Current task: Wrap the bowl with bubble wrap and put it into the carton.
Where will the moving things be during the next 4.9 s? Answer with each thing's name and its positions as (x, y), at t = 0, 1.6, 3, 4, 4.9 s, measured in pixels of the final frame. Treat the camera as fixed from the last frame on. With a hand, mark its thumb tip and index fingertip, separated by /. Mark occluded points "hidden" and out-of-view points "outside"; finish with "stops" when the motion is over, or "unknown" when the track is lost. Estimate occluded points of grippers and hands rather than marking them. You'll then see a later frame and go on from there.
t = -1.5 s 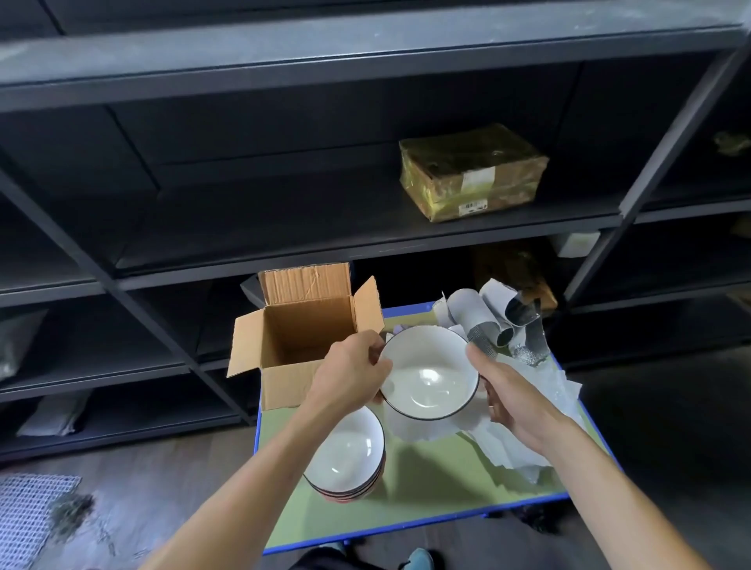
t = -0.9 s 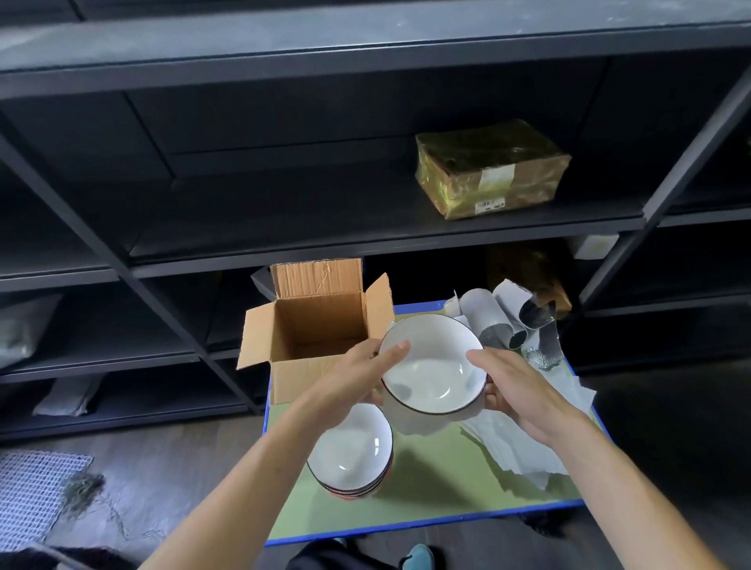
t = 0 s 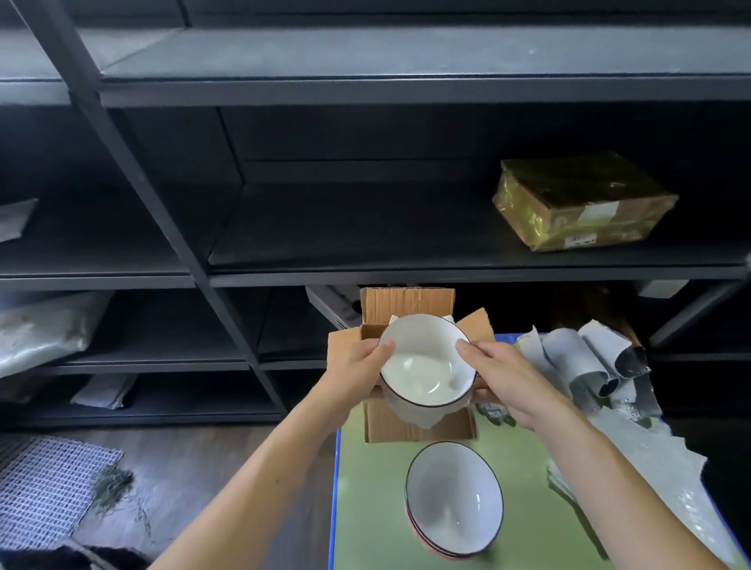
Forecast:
white bowl with dark rim: (427, 361) (413, 366) (406, 380) stops
left hand: (390, 339)/(404, 348) (404, 348)/(378, 346) (406, 370)/(376, 370) (418, 393)/(425, 375) (443, 408)/(451, 392)
right hand: (459, 345)/(450, 363) (430, 368)/(442, 354) (429, 379)/(434, 373) (463, 389)/(446, 374) (478, 405)/(459, 388)

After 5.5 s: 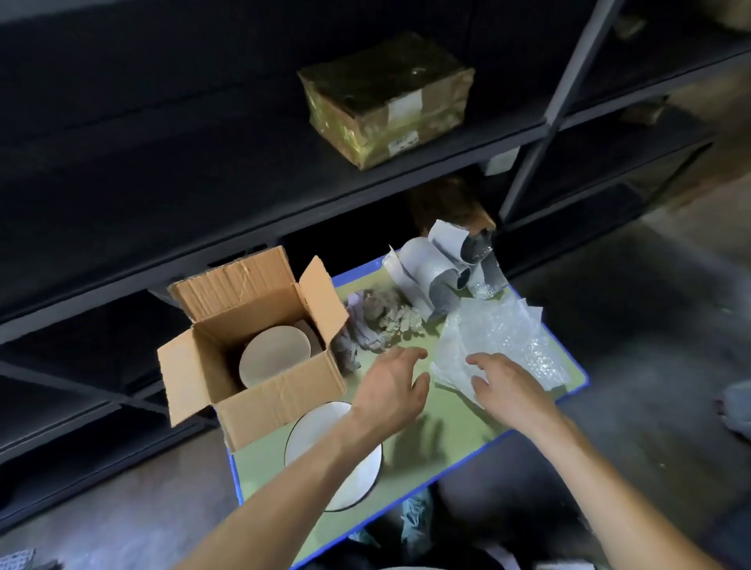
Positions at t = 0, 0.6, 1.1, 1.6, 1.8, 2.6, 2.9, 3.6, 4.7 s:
white bowl with dark rim: (333, 454) (333, 454) (333, 454) (333, 454) (333, 454) (333, 454) (335, 455) (345, 417) (369, 401)
bubble wrap sheet: (499, 341) (499, 341) (503, 352) (501, 348) (493, 349) (399, 385) (394, 385) (408, 369) (386, 453)
left hand: (424, 370)/(423, 348) (475, 352)/(469, 320) (461, 334)/(466, 320) (448, 321)/(455, 326) (435, 316)/(439, 319) (305, 441)/(296, 421) (292, 438)/(290, 422) (287, 406)/(288, 411) (323, 391)/(301, 381)
right hand: (477, 377)/(467, 356) (563, 375)/(566, 363) (560, 364)/(552, 347) (558, 357)/(543, 338) (525, 343)/(531, 342) (420, 351)/(417, 358) (417, 351)/(414, 360) (418, 346)/(414, 355) (404, 386)/(373, 378)

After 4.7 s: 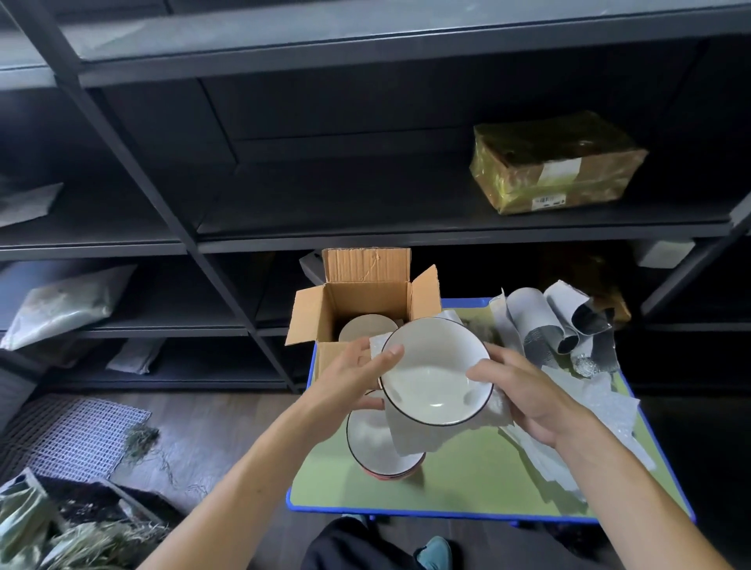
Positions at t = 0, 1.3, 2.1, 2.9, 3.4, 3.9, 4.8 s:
white bowl with dark rim: (435, 371) (362, 297) (369, 323) stops
bubble wrap sheet: (432, 430) (358, 338) hidden hidden hidden hidden hidden
left hand: (405, 343)/(387, 344) (334, 282)/(340, 299) (361, 318)/(345, 310) (358, 327)/(344, 309) (363, 340)/(350, 313) (370, 345)/(351, 306) (370, 347)/(351, 306)
right hand: (469, 375)/(445, 360) (392, 305)/(386, 305) (391, 335)/(407, 312) (391, 337)/(399, 316) (386, 338)/(397, 320) (386, 337)/(403, 311) (389, 338)/(398, 321)

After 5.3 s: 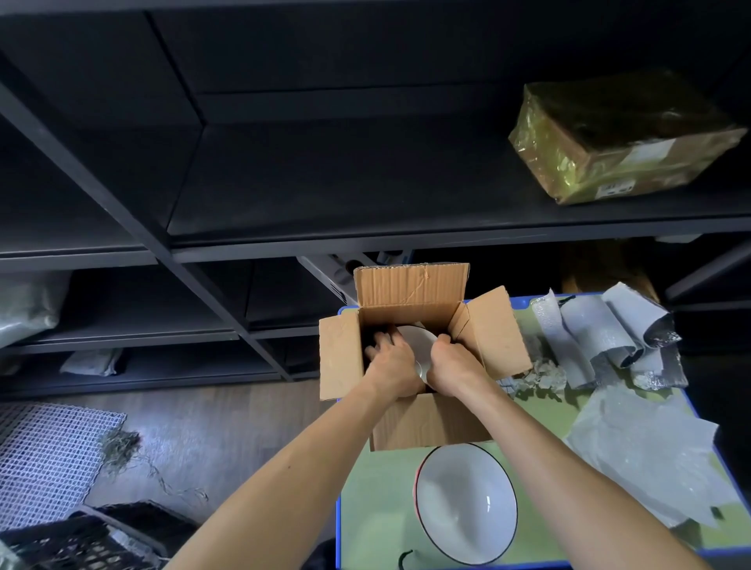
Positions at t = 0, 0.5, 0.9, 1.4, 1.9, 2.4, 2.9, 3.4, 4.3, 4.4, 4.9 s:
bubble wrap sheet: hidden hidden hidden hidden hidden hidden (657, 452) (657, 452) (668, 458) (681, 456) (674, 464)
left hand: (423, 378)/(387, 327) (419, 377)/(387, 326) (400, 374)/(391, 340) (402, 375)/(393, 342) (410, 419)/(405, 395) (463, 447)/(465, 425) (576, 472)/(573, 434) (637, 463)/(627, 431) (655, 450)/(643, 410) (665, 437)/(647, 388) (638, 430)/(628, 434)
right hand: (440, 368)/(446, 344) (438, 370)/(446, 343) (437, 365)/(440, 330) (439, 364)/(442, 334) (455, 392)/(447, 375) (503, 440)/(490, 413) (616, 487)/(612, 448) (734, 531)/(733, 520) (748, 522)/(748, 487) outside (746, 473)/(741, 456)

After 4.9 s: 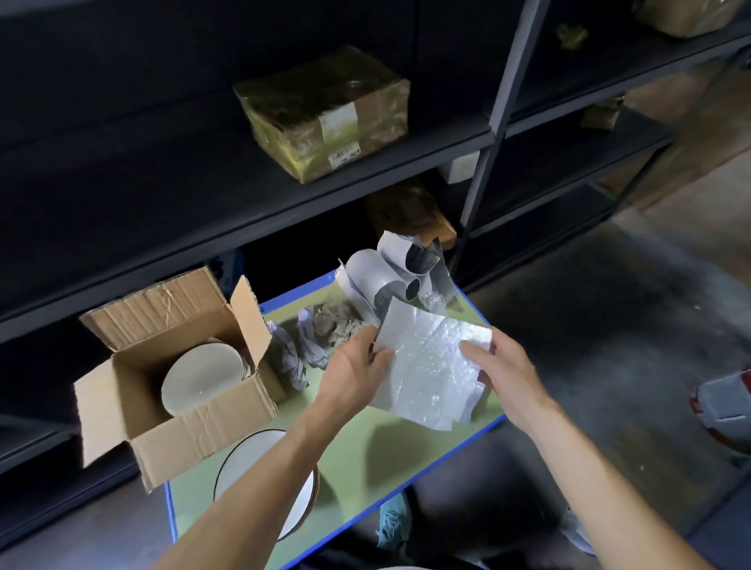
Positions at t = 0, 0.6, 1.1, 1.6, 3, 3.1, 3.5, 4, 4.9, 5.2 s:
white bowl with dark rim: (264, 483) (264, 483) (264, 483) (263, 491) (358, 385) (357, 377) (305, 365) (157, 366) (185, 369) (194, 369)
bubble wrap sheet: (429, 364) (357, 377) (340, 396) (343, 393) (359, 436) (355, 430) (325, 418) (210, 410) (219, 325) (226, 328)
left hand: (386, 351)/(374, 358) (280, 407)/(286, 414) (238, 453)/(237, 439) (220, 459)/(231, 445) (308, 379)/(306, 378) (308, 368)/(292, 369) (260, 359)/(277, 362) (107, 372)/(135, 376) (159, 363)/(145, 356) (180, 363)/(156, 357)
right hand: (458, 348)/(457, 336) (382, 362)/(393, 372) (372, 390)/(349, 385) (371, 382)/(353, 380) (391, 368)/(375, 367) (391, 360)/(372, 361) (346, 339)/(326, 353) (208, 333)/(203, 355) (229, 356)/(238, 347) (230, 362)/(237, 344)

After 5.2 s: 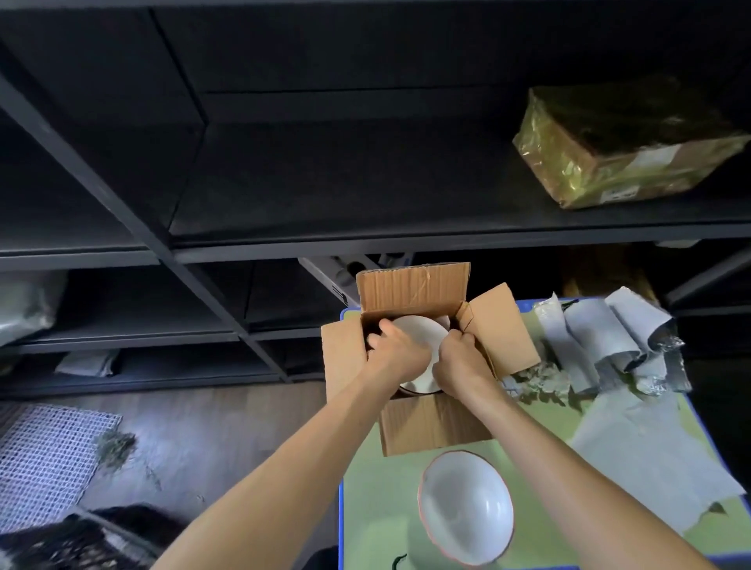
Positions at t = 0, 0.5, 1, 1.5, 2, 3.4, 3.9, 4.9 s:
bubble wrap sheet: (442, 322) (433, 377) (439, 369) (441, 367) (441, 367) hidden hidden hidden
bubble wrap sheet: (649, 458) (649, 458) (649, 458) (649, 458) (649, 458) (649, 458) (659, 470) (651, 441)
left hand: (416, 344)/(385, 325) (416, 361)/(381, 329) (405, 382)/(381, 351) (402, 384)/(386, 336) (402, 384)/(390, 334) (609, 489)/(604, 462) (616, 471)/(600, 450) (601, 434)/(598, 401)
right hand: (449, 360)/(453, 343) (450, 359)/(455, 332) (452, 366)/(447, 324) (460, 366)/(448, 328) (458, 366)/(450, 330) (654, 522)/(634, 498) (704, 534)/(705, 515) (707, 467)/(723, 431)

